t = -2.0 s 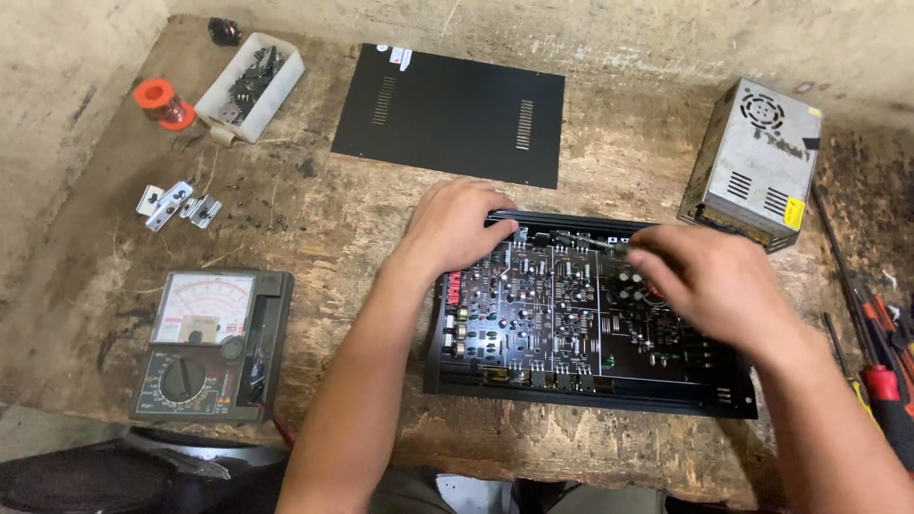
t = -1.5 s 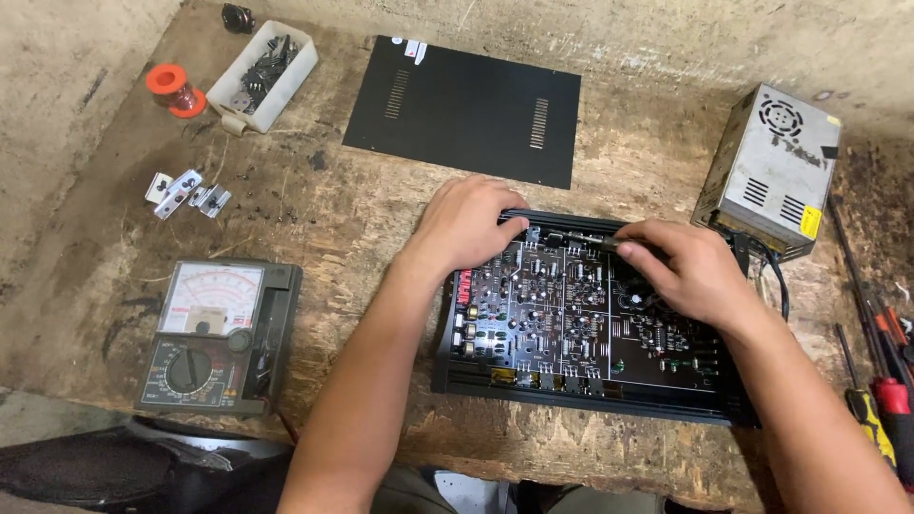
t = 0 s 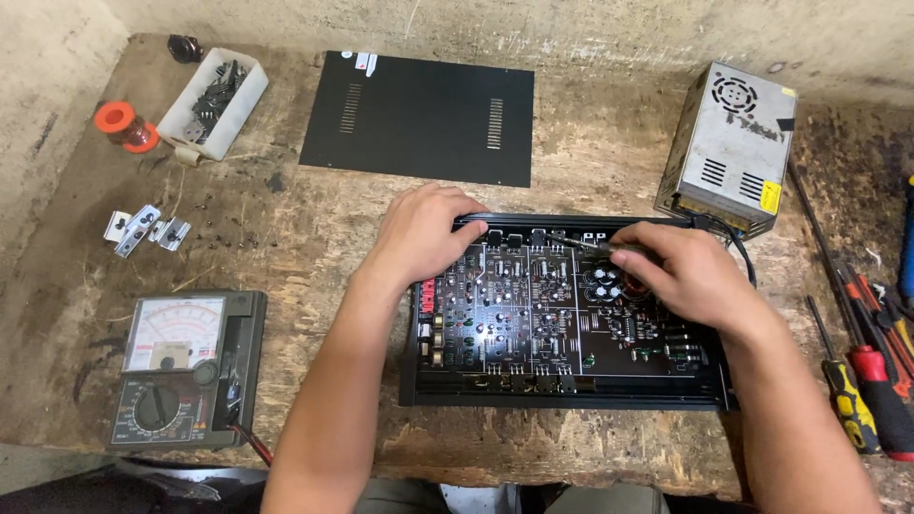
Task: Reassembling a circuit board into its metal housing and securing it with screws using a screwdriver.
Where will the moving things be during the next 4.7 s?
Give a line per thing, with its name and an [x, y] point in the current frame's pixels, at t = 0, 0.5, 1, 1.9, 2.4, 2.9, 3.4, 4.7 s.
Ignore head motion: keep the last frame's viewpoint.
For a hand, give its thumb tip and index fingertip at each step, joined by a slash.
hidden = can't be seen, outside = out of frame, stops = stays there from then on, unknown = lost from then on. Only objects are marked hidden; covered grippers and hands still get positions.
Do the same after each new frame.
dark-handled screwdriver: [611, 248] [652, 245] [642, 248] [560, 228] [590, 371] [577, 369] [573, 367] [567, 377]
right hand: [615, 258]/[613, 248] [654, 253]/[651, 247] [648, 258]/[640, 244] [572, 235]/[561, 219] [600, 385]/[593, 364] [581, 386]/[582, 358] [580, 378]/[580, 358] [577, 396]/[563, 372]

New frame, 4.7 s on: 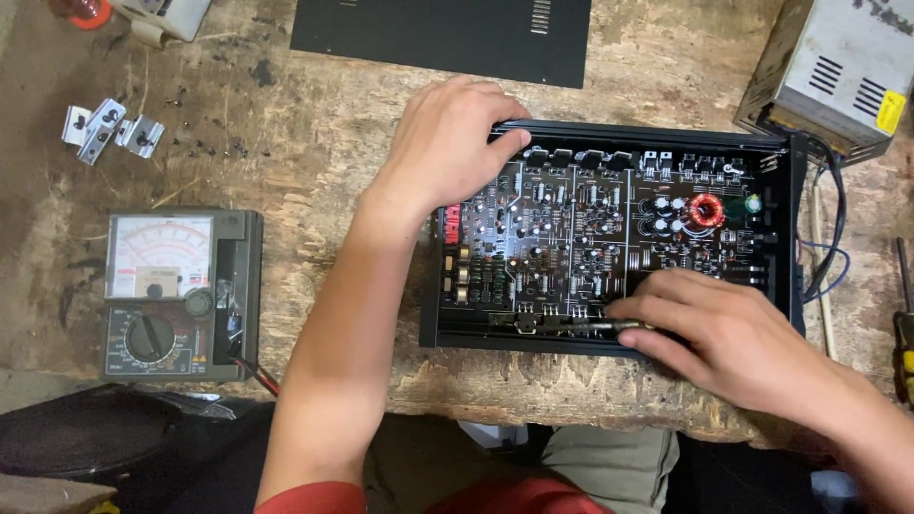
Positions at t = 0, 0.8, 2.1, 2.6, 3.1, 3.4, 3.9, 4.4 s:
dark-handled screwdriver: [614, 326] [612, 329] [639, 321] [644, 320] [630, 329] [628, 333] [602, 329] [678, 326]
right hand: [626, 348]/[609, 318] [627, 346]/[612, 317] [649, 341]/[636, 315] [661, 329]/[637, 312] [642, 347]/[625, 315] [638, 351]/[620, 317] [612, 351]/[602, 316] [686, 352]/[681, 313]

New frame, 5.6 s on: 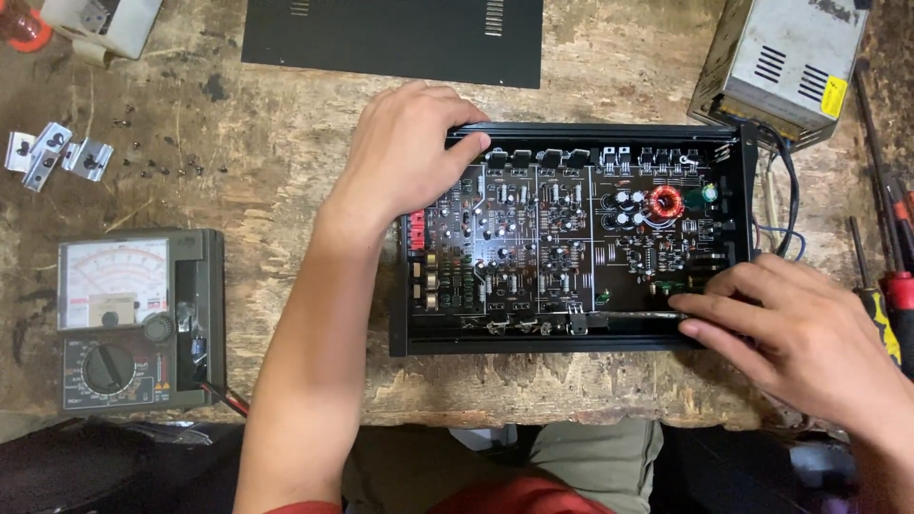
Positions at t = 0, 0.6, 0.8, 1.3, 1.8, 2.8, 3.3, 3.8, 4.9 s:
dark-handled screwdriver: [677, 314] [665, 319] [665, 327] [633, 312] [711, 192] [698, 152] [712, 157] [714, 150] [738, 148]
right hand: [685, 332]/[675, 304] [679, 327]/[654, 308] [680, 329]/[655, 309] [641, 328]/[623, 301] [712, 206]/[720, 176] [706, 164]/[699, 140] [718, 173]/[713, 143] [716, 166]/[716, 139] [746, 155]/[736, 138]

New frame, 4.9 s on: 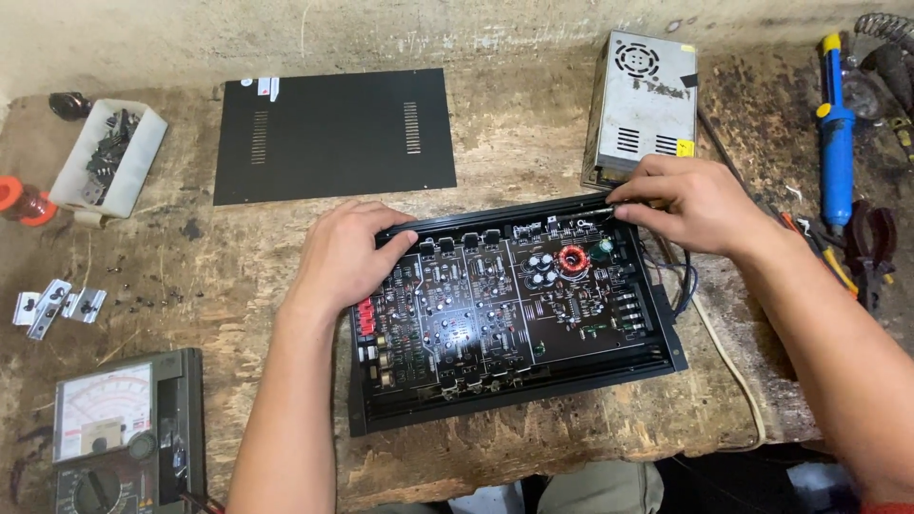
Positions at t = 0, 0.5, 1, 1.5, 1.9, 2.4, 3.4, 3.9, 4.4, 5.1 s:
dark-handled screwdriver: [613, 208] [620, 209] [616, 204] [625, 203] [634, 201] [625, 202] [649, 201] [623, 201] [615, 190] [608, 181]
right hand: [618, 214]/[610, 200] [626, 219]/[617, 201] [636, 213]/[619, 189] [626, 211]/[624, 192] [637, 206]/[630, 189] [637, 206]/[634, 190] [649, 212]/[646, 192] [640, 221]/[626, 191] [625, 195]/[644, 181] [613, 190]/[608, 168]

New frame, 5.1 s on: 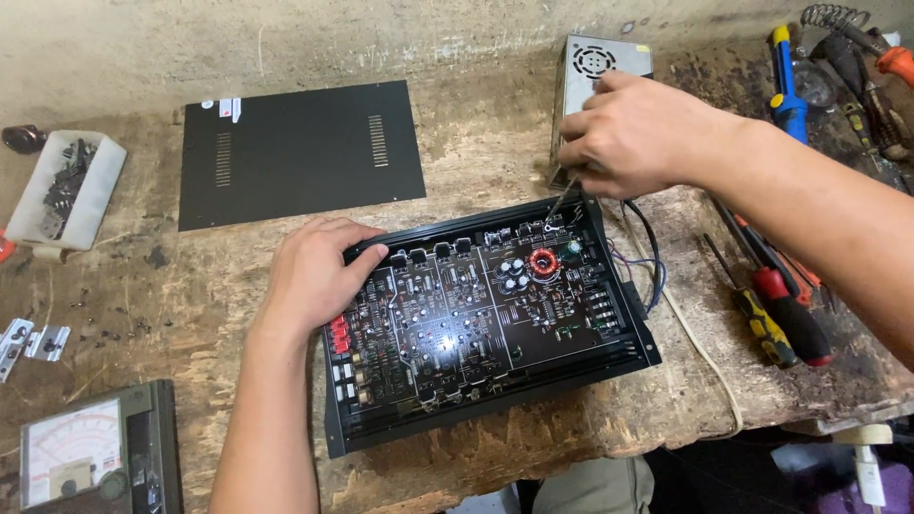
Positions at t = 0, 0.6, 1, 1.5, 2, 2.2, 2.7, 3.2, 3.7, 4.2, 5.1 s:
dark-handled screwdriver: [573, 183] [580, 208] [577, 200] [569, 207] [582, 197] [611, 202] [601, 210] [622, 215] [629, 204] [603, 200] [586, 204]
right hand: [578, 192]/[572, 170] [606, 213]/[607, 209] [600, 194]/[606, 195] [598, 210]/[603, 209] [604, 191]/[608, 183] [610, 208]/[621, 154] [588, 243]/[597, 238] [605, 237]/[611, 224] [636, 201]/[644, 201] [602, 207]/[629, 196] [607, 203]/[608, 202]

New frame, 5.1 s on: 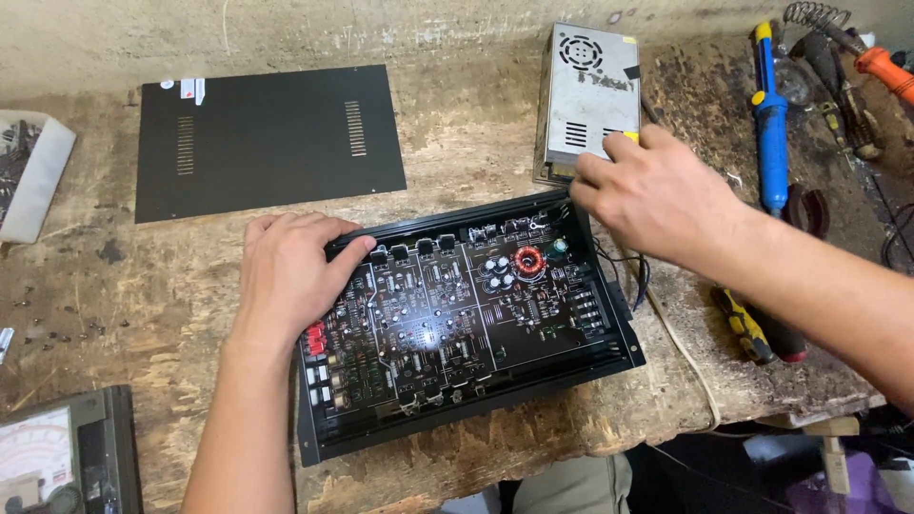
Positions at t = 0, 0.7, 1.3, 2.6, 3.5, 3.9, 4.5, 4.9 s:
dark-handled screwdriver: [573, 198] [572, 195] [572, 198] [574, 184] [642, 170] [736, 218] [760, 207] [791, 231]
left hand: [364, 241]/[358, 233] [366, 241]/[360, 234] [363, 242]/[358, 235] [364, 241]/[359, 233] [372, 236]/[357, 232] [376, 234]/[360, 226] [329, 268]/[258, 222] [328, 361]/[303, 332]
right hand: [594, 198]/[596, 197] [596, 178]/[601, 184] [602, 196]/[605, 196] [597, 176]/[602, 180] [648, 190]/[652, 166] [735, 216]/[758, 207] [742, 210]/[777, 203] [619, 310]/[614, 271]

